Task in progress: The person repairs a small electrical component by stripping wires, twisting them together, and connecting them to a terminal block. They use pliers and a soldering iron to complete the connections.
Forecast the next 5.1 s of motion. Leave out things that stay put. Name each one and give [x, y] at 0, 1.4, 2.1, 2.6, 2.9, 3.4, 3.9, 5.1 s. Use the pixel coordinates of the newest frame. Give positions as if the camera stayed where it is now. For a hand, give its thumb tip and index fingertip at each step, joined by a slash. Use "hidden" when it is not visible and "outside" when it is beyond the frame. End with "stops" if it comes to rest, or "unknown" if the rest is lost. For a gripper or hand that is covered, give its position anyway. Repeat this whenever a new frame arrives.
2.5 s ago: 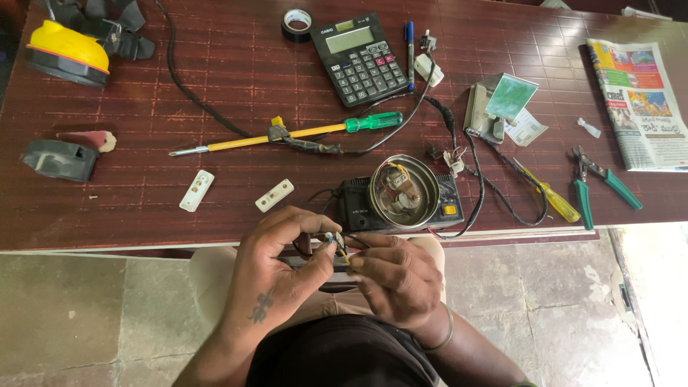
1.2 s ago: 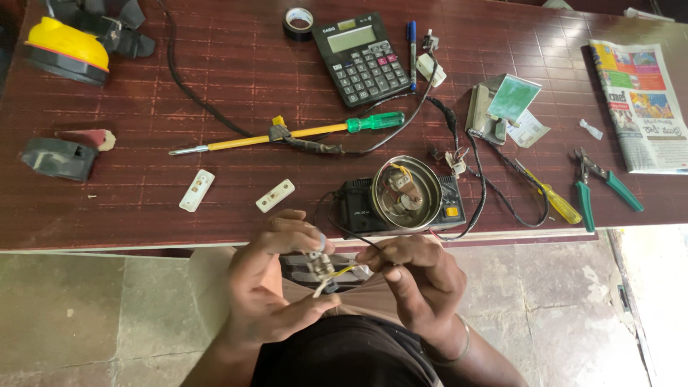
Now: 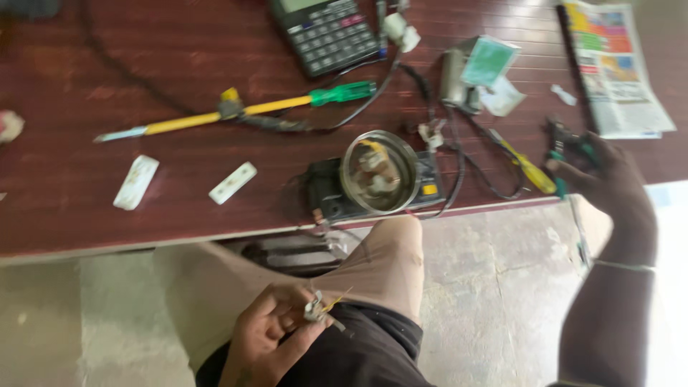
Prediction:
small metal switch component with yellow wire: [316, 310] [339, 312] [336, 309] [345, 312] [349, 314] [322, 298] [300, 307] [274, 343]
green-handled wire stripper pliers: [568, 154] [383, 315] [379, 317] [378, 324] [380, 324] [411, 313] [524, 212] [571, 143]
left hand: [316, 329]/[307, 308] [341, 328]/[331, 305] [339, 326]/[330, 300] [346, 323]/[339, 302] [349, 320]/[342, 304] [321, 307]/[317, 288] [294, 315]/[303, 295] [265, 349]/[289, 332]
right hand: [549, 171]/[573, 145] [383, 348]/[380, 294] [377, 349]/[374, 296] [381, 360]/[374, 302] [381, 361]/[377, 305] [421, 338]/[384, 303] [500, 237]/[534, 202] [343, 347]/[340, 334]

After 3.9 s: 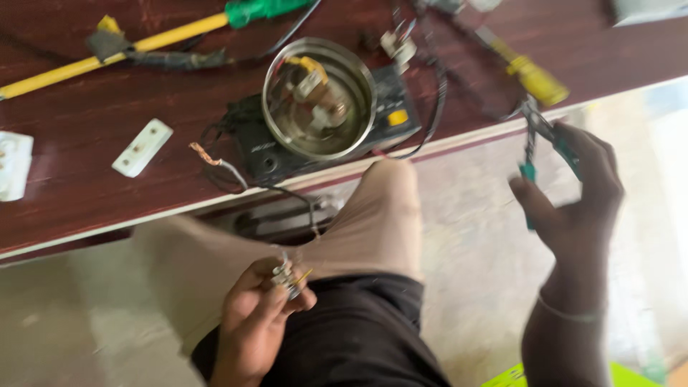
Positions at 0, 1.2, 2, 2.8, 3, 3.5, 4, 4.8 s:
small metal switch component with yellow wire: [286, 276] [250, 319] [252, 317] [234, 304] [234, 304] [236, 310] [249, 300] [222, 297]
green-handled wire stripper pliers: [543, 145] [609, 43] stops
left hand: [279, 286]/[289, 263] [239, 327]/[267, 306] [245, 321]/[251, 288] [231, 313]/[237, 282] [229, 317]/[236, 286] [246, 317]/[243, 293] [253, 318]/[252, 294] [224, 315]/[221, 278]
right hand: [513, 181]/[555, 133] [328, 318]/[322, 305] [251, 361]/[228, 307] [238, 345]/[213, 291] [233, 340]/[211, 288] [242, 311]/[245, 292] [278, 283]/[266, 274] [288, 265]/[296, 280]

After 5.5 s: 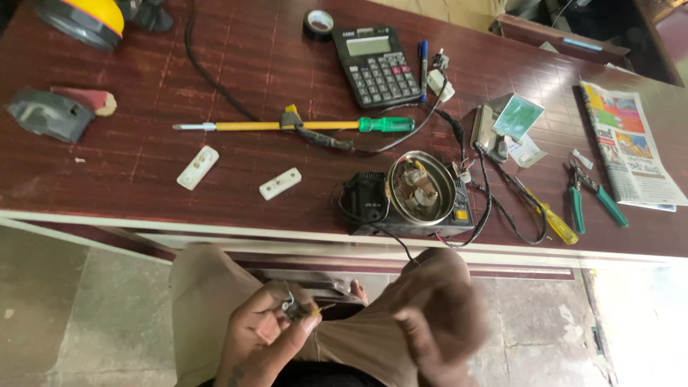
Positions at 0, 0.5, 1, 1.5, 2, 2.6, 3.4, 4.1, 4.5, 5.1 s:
small metal switch component with yellow wire: [292, 309] [336, 301] [342, 293] [339, 293] [337, 288] [333, 286] [333, 294] [328, 293] [325, 297] [320, 293]
thin black lead wire: [389, 234] [379, 241] [353, 248] [353, 248] [355, 244] [348, 245] [354, 250] [362, 247] [357, 249] [345, 250]
left hand: [311, 325]/[306, 309] [359, 309]/[366, 297] [361, 298]/[363, 289] [361, 297]/[366, 283] [359, 293]/[368, 279] [353, 291]/[359, 279] [353, 298]/[357, 287] [346, 294]/[359, 280] [356, 301]/[357, 287] [355, 290]/[357, 288]
right hand: [389, 302]/[407, 289] [402, 282]/[405, 273] [374, 295]/[370, 290] [370, 299]/[370, 298] [372, 290]/[372, 296] [361, 295]/[376, 279] [364, 296]/[374, 283] [371, 297]/[368, 293] [361, 312]/[363, 307] [367, 300]/[364, 303]

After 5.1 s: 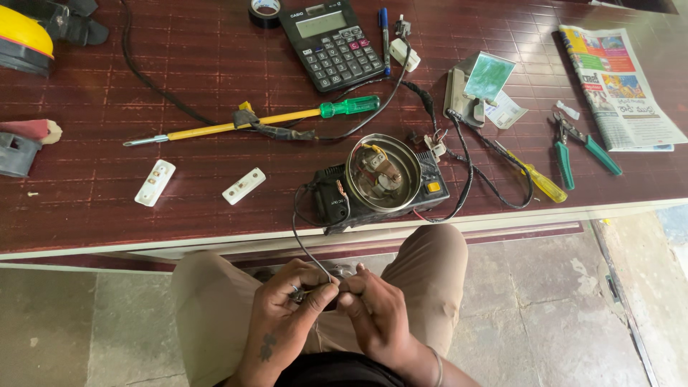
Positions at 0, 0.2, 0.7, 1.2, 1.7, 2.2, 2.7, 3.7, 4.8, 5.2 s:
small metal switch component with yellow wire: [299, 296] [303, 296] [305, 298] [303, 297] [283, 292] [228, 265] [202, 206] [195, 218] stops
thin black lead wire: [307, 253] [307, 252] [312, 250] [310, 249] [330, 246] [354, 243] [354, 243] [354, 243] [354, 243] [347, 238]
left hand: [332, 288]/[336, 285] [335, 292]/[338, 291] [337, 294]/[338, 288] [334, 293]/[336, 287] [299, 283]/[308, 265] [232, 245]/[237, 229] [213, 193]/[201, 164] [196, 222]/[139, 186] [292, 247]/[282, 233] [320, 237]/[308, 204]
right hand: [348, 297]/[346, 299] [352, 293]/[349, 311] [347, 299]/[349, 298] [343, 305]/[346, 295] [371, 283]/[362, 287] [310, 305]/[311, 306] [307, 300]/[307, 296] [307, 303]/[308, 300] [347, 327]/[345, 317] [382, 309]/[381, 308]

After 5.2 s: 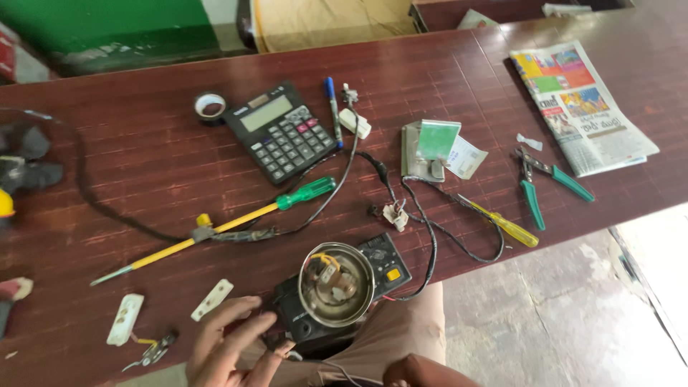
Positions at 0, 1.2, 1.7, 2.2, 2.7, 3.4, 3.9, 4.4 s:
thin black lead wire: [306, 360] [223, 295] [212, 284] [210, 291] [242, 287] [273, 268] [277, 276] [280, 273]
left hand: [286, 345]/[266, 318] [242, 309]/[243, 298] [235, 303]/[234, 286] [242, 309]/[241, 292] [247, 323]/[254, 309] [249, 323]/[256, 304] [266, 336]/[261, 295] [256, 334]/[257, 304]
right hand: [372, 386]/[373, 381] [451, 310]/[449, 285] [309, 301]/[296, 267] [212, 309]/[214, 290] [258, 261]/[250, 254] [305, 240]/[301, 235] [311, 238]/[307, 232] [318, 243]/[313, 240]

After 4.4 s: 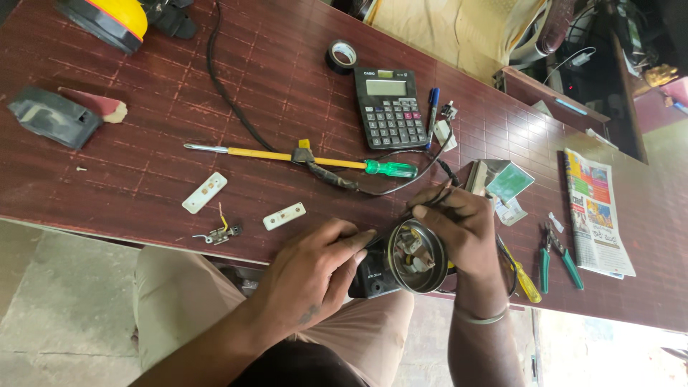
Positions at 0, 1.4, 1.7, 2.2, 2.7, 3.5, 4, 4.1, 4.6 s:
black power supply box with steel bowl on top: [406, 260] [385, 263] [387, 264] [404, 258] [418, 254] [414, 260] [434, 260] [436, 259] [425, 254]
black cable with red wire end: [571, 225] [571, 225] hidden hidden hidden [500, 267] [513, 266] [519, 265] [523, 261]
left hand: [362, 256]/[371, 232] [373, 290]/[377, 224] [359, 288]/[367, 221] [398, 295]/[405, 195] [398, 284]/[390, 209] [369, 286]/[381, 265] [406, 299]/[408, 243] [414, 295]/[421, 230] [415, 285]/[421, 228]
right hand: [421, 210]/[417, 206] [436, 244]/[438, 242] [455, 252]/[455, 248] [458, 249]/[461, 242] [469, 258]/[482, 252] [428, 309]/[436, 298] [432, 299]/[443, 290] [433, 299]/[444, 290] [425, 308]/[440, 299]

